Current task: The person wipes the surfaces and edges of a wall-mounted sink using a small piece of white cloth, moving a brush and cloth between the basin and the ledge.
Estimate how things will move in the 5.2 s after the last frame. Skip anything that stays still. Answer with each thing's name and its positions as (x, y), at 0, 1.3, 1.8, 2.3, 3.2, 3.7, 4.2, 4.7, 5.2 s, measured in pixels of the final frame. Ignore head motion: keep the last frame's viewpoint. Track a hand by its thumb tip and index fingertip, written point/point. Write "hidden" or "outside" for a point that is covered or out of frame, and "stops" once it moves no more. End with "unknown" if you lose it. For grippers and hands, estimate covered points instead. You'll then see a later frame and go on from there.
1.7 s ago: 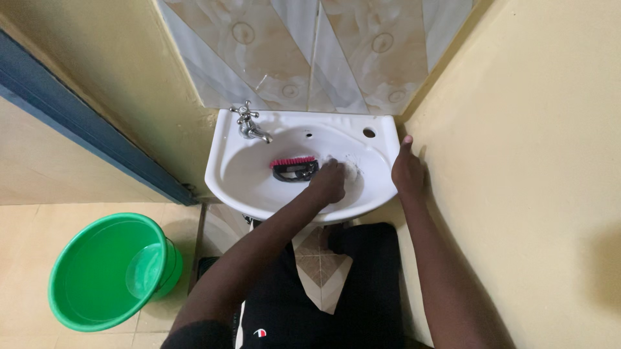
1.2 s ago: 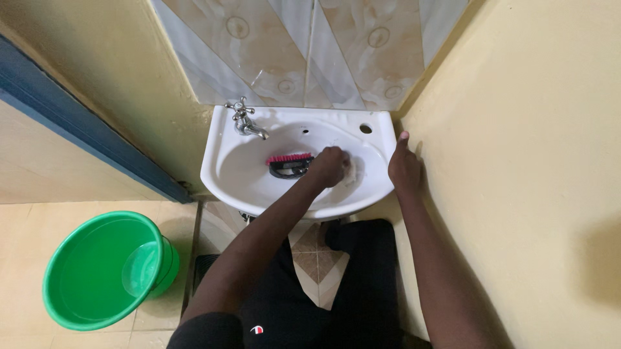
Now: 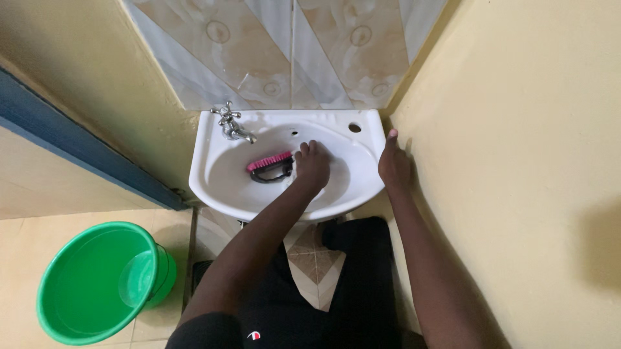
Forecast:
small white cloth: (296, 161) (334, 178) (355, 185) (316, 180) (369, 177) (330, 185) (319, 201) (346, 202) (186, 162)
left hand: (321, 168)/(323, 163) (331, 186)/(325, 173) (346, 184)/(343, 188) (327, 195)/(325, 178) (363, 185)/(365, 170) (339, 194)/(336, 188) (308, 203)/(310, 195) (347, 213)/(335, 198) (189, 167)/(182, 167)

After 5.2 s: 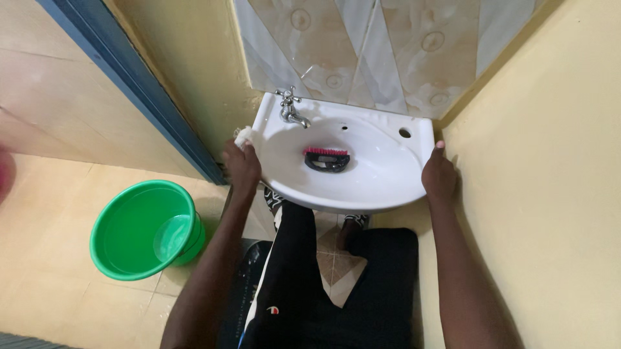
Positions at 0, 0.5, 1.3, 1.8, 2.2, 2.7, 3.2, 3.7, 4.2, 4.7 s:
small white cloth: (244, 137) (270, 105) (259, 122) (263, 101) (258, 120) (261, 116) (262, 107) (243, 137) (334, 200) (414, 191)
left hand: (246, 142)/(238, 141) (268, 120)/(269, 106) (262, 147)/(265, 124) (284, 144)/(273, 111) (269, 149)/(265, 118) (277, 132)/(267, 121) (272, 112)/(246, 92) (259, 144)/(248, 139) (347, 187)/(347, 195) (401, 179)/(416, 179)
right hand: (440, 142)/(429, 162) (439, 142)/(431, 162) (437, 143)/(428, 164) (440, 138)/(431, 162) (431, 141)/(429, 162) (428, 142)/(431, 162) (426, 142)/(431, 160) (426, 140)/(431, 158) (427, 141)/(427, 160) (434, 140)/(428, 158)

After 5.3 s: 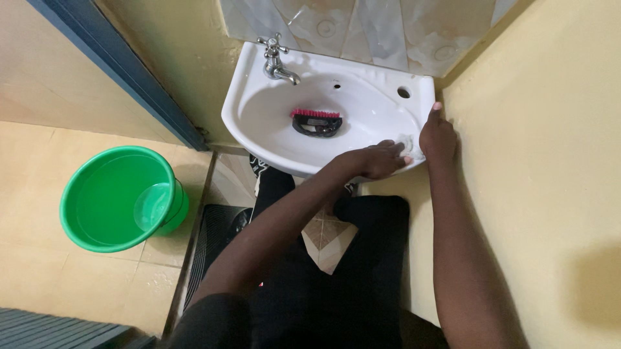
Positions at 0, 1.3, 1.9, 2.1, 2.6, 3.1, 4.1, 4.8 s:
small white cloth: (407, 146) (382, 154) (368, 158) (363, 159) (358, 158) (365, 160) (393, 154) (415, 157)
left hand: (409, 155)/(403, 144) (386, 156)/(383, 154) (361, 155)/(352, 161) (360, 163)/(354, 162) (350, 161)/(347, 164) (358, 163)/(361, 156) (388, 162)/(384, 162) (400, 161)/(420, 150)
right hand: (438, 105)/(431, 126) (443, 107)/(440, 115) (439, 110)/(441, 111) (442, 111)/(440, 109) (443, 111)/(442, 107) (441, 113)/(442, 108) (435, 112)/(440, 115) (444, 107)/(437, 115)

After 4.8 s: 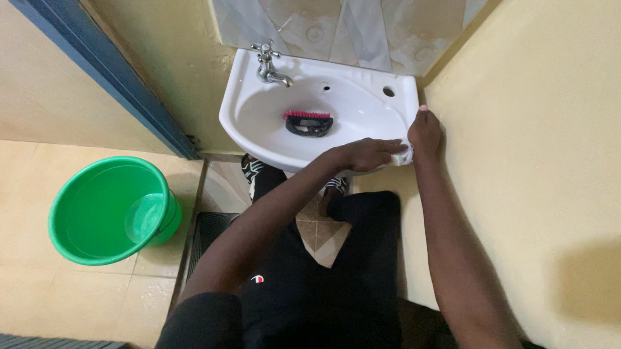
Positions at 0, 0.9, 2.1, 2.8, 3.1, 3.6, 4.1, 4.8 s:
small white cloth: (402, 154) (325, 101) (391, 95) (392, 112) (393, 120) (334, 94) (368, 134) (372, 129)
left hand: (388, 159)/(406, 148) (350, 102)/(356, 76) (374, 122)/(386, 96) (393, 152)/(387, 147) (409, 148)/(405, 123) (340, 111)/(352, 81) (405, 151)/(385, 127) (371, 155)/(361, 154)
right hand: (425, 107)/(419, 116) (431, 98)/(421, 117) stops

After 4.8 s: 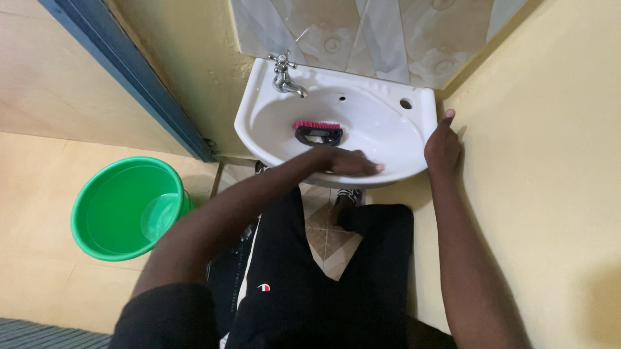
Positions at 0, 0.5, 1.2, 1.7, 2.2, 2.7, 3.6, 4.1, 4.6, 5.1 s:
small white cloth: (385, 140) (387, 136) (317, 102) (275, 131) (310, 147) (395, 156) (278, 129) (348, 124) (406, 155) (394, 123)
black scrub brush with pink bristles: (318, 133) (318, 133) (320, 136) (324, 155) (333, 145) (350, 136) (350, 136) (376, 145) (348, 133) (327, 127)
left hand: (382, 167)/(372, 165) (407, 163)/(408, 143) (318, 138)/(323, 101) (328, 136)/(303, 150) (317, 136)/(302, 147) (390, 164)/(387, 142) (301, 153)/(296, 150) (337, 149)/(350, 134) (396, 163)/(408, 158) (376, 144)/(392, 123)

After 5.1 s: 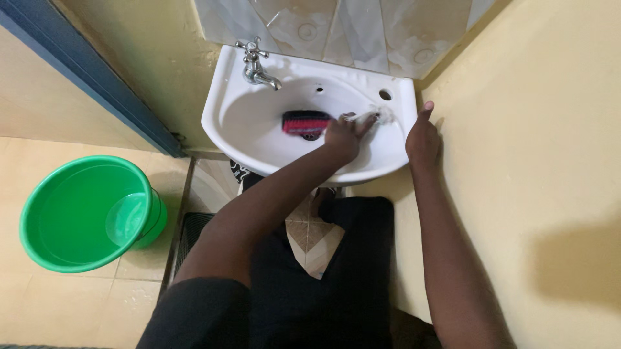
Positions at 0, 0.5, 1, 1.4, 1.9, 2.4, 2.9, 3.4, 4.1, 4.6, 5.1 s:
small white cloth: (376, 115) (326, 100) (359, 135) (291, 131) (342, 126) (324, 151) (359, 129) (371, 128) (388, 155) (344, 166) (360, 159)
black scrub brush with pink bristles: (307, 122) (285, 127) (307, 120) (269, 139) (301, 126) stops
left hand: (359, 137)/(375, 115) (333, 127)/(329, 104) (352, 141)/(350, 137) (285, 137)/(285, 125) (329, 147)/(335, 132) (313, 164)/(319, 158) (364, 154)/(365, 141) (372, 134)/(363, 132) (403, 141)/(394, 144) (359, 161)/(351, 162) (358, 168)/(355, 150)
right hand: (428, 102)/(415, 129) (432, 100)/(414, 127) (428, 101)/(414, 127) (430, 102)/(415, 128) (429, 104)/(413, 126) (421, 104)/(418, 121) (429, 101)/(413, 123) (436, 98)/(418, 121) (429, 118)/(414, 128) (430, 115)/(418, 124) (432, 112)/(421, 123)

